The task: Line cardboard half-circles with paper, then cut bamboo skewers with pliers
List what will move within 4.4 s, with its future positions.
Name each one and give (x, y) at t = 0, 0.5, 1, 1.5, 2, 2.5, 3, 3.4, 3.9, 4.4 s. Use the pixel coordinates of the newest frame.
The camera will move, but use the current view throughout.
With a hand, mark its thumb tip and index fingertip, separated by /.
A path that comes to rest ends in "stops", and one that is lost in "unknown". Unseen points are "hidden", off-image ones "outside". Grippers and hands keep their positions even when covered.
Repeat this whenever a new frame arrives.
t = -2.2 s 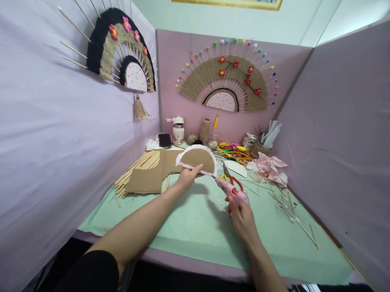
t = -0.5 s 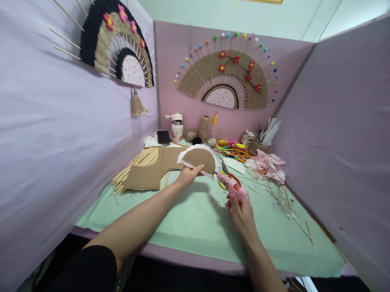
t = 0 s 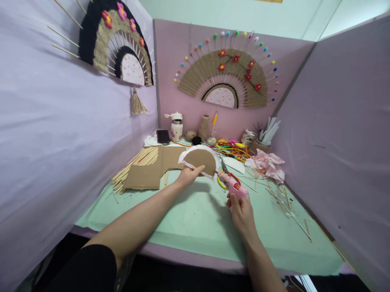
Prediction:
pink hot glue gun: (233, 186) (234, 185) (235, 185) (236, 185) (238, 185) (258, 182) (272, 202) (275, 207) stops
left hand: (206, 166)/(203, 156) (207, 168)/(204, 157) (208, 169)/(208, 161) (208, 172)/(210, 163) (209, 172)/(212, 163) (207, 170)/(207, 163) (199, 159)/(198, 156) (200, 159)/(202, 155) (206, 167)/(207, 162) (205, 165)/(205, 159)
right hand: (232, 191)/(229, 193) (233, 191)/(230, 194) (234, 191)/(231, 195) (235, 191)/(231, 196) (236, 191)/(232, 197) (254, 189)/(252, 192) (268, 196)/(280, 196) (220, 156)/(213, 158) (216, 159)/(210, 159) (229, 156)/(214, 162)

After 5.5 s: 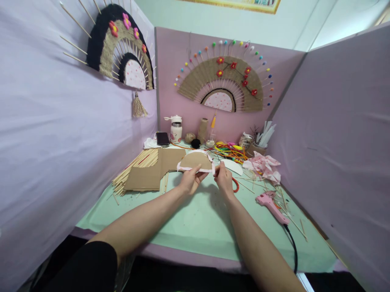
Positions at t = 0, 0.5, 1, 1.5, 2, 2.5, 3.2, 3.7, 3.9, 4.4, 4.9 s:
paper-lined cardboard half-circle: (196, 161) (196, 161) (198, 163) (199, 164) (201, 165) (200, 165) (204, 167) (203, 166) (202, 166) (202, 166) (200, 164)
left hand: (201, 165)/(201, 159) (201, 165)/(201, 159) (204, 167)/(204, 164) (204, 168)/(204, 163) (206, 169)/(206, 165) (206, 170)/(206, 164) (209, 172)/(210, 167) (207, 171)/(208, 167) (207, 171)/(207, 167) (207, 170)/(207, 166) (205, 169)/(206, 163)
right hand: (222, 161)/(215, 173) (215, 163)/(214, 176) (216, 162)/(216, 171) (221, 161)/(216, 171) (217, 162)/(216, 169) (216, 164)/(217, 173) (219, 160)/(215, 167) (217, 164)/(218, 174) (216, 164)/(216, 173) stops

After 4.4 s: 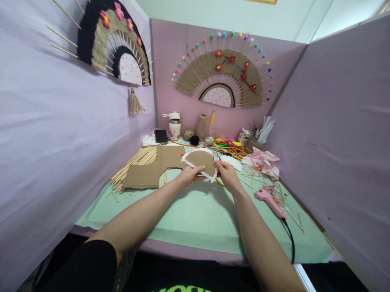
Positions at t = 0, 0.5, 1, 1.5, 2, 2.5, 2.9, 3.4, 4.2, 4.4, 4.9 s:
paper-lined cardboard half-circle: (200, 162) (198, 160) (197, 158) (195, 157) (193, 156) (192, 156) (193, 156) (195, 158) (200, 162) stops
left hand: (205, 167)/(206, 162) (204, 165)/(204, 159) (202, 162)/(202, 157) (200, 161)/(201, 156) (200, 161)/(199, 156) (199, 161)/(199, 157) (198, 160)/(199, 156) (202, 162)/(202, 157) (206, 166)/(206, 161) (206, 165)/(206, 161) (202, 161)/(202, 160)
right hand: (215, 161)/(215, 169) (213, 162)/(213, 170) (215, 160)/(213, 171) (215, 160)/(213, 172) (209, 164)/(210, 173) (207, 165)/(207, 173) (210, 162)/(208, 173) (214, 160)/(212, 171) (215, 161)/(213, 164) (215, 161)/(213, 165) (226, 159)/(223, 160)

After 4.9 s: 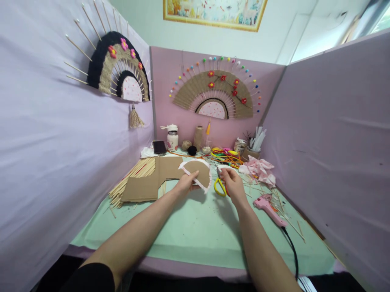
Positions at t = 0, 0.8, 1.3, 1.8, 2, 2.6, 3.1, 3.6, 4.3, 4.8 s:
paper-lined cardboard half-circle: (197, 173) (198, 175) (198, 172) (204, 176) (206, 178) stops
pink hot glue gun: (269, 210) (267, 207) (272, 190) (232, 190) stops
left hand: (200, 171)/(201, 170) (199, 173)/(201, 172) (202, 175)/(203, 173) (206, 182)/(206, 175) (210, 184)/(209, 175) (209, 184)/(212, 175) stops
right hand: (223, 169)/(220, 170) (263, 207)/(271, 209) (268, 192)/(267, 188) (228, 199)/(228, 205) (227, 200)/(227, 205) (227, 198)/(226, 203) (227, 198)/(226, 201) unknown

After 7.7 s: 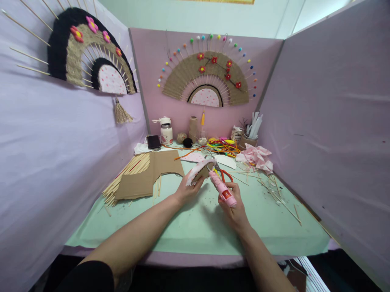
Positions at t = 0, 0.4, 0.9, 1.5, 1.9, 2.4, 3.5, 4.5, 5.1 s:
paper-lined cardboard half-circle: (200, 170) (201, 170) (200, 169) (197, 167) (201, 169) (210, 186) (205, 179) (201, 174) (201, 172)
pink hot glue gun: (223, 189) (221, 191) (224, 194) (261, 184) (262, 187) (262, 192) stops
left hand: (204, 178)/(205, 166) (204, 178)/(205, 165) (204, 175)/(206, 175) (197, 168)/(197, 162) (199, 171)/(201, 165) (207, 184)/(209, 180) (203, 177)/(204, 171) (201, 173)/(201, 168) (200, 171)/(200, 167)
right hand: (220, 197)/(219, 194) (218, 199)/(217, 195) (221, 202)/(216, 193) (256, 183)/(260, 187) (233, 166)/(230, 165) unknown

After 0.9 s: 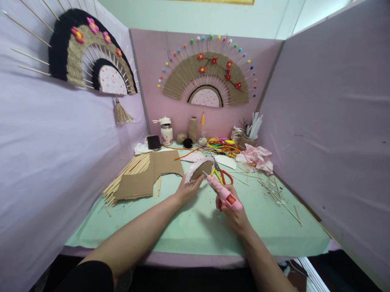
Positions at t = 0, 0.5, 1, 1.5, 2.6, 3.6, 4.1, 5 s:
paper-lined cardboard half-circle: (200, 170) (197, 167) (201, 170) (210, 186) (206, 179) (201, 174) (201, 173) (209, 189)
pink hot glue gun: (224, 194) (261, 184) (262, 188) (262, 192) stops
left hand: (204, 176)/(206, 175) (197, 168)/(197, 162) (199, 171)/(202, 166) (207, 184)/(209, 180) (204, 177)/(204, 172) (201, 174)/(201, 169) (200, 172)/(200, 167) (207, 187)/(210, 182)
right hand: (222, 203)/(216, 193) (256, 183)/(260, 187) (234, 167)/(230, 165) unknown

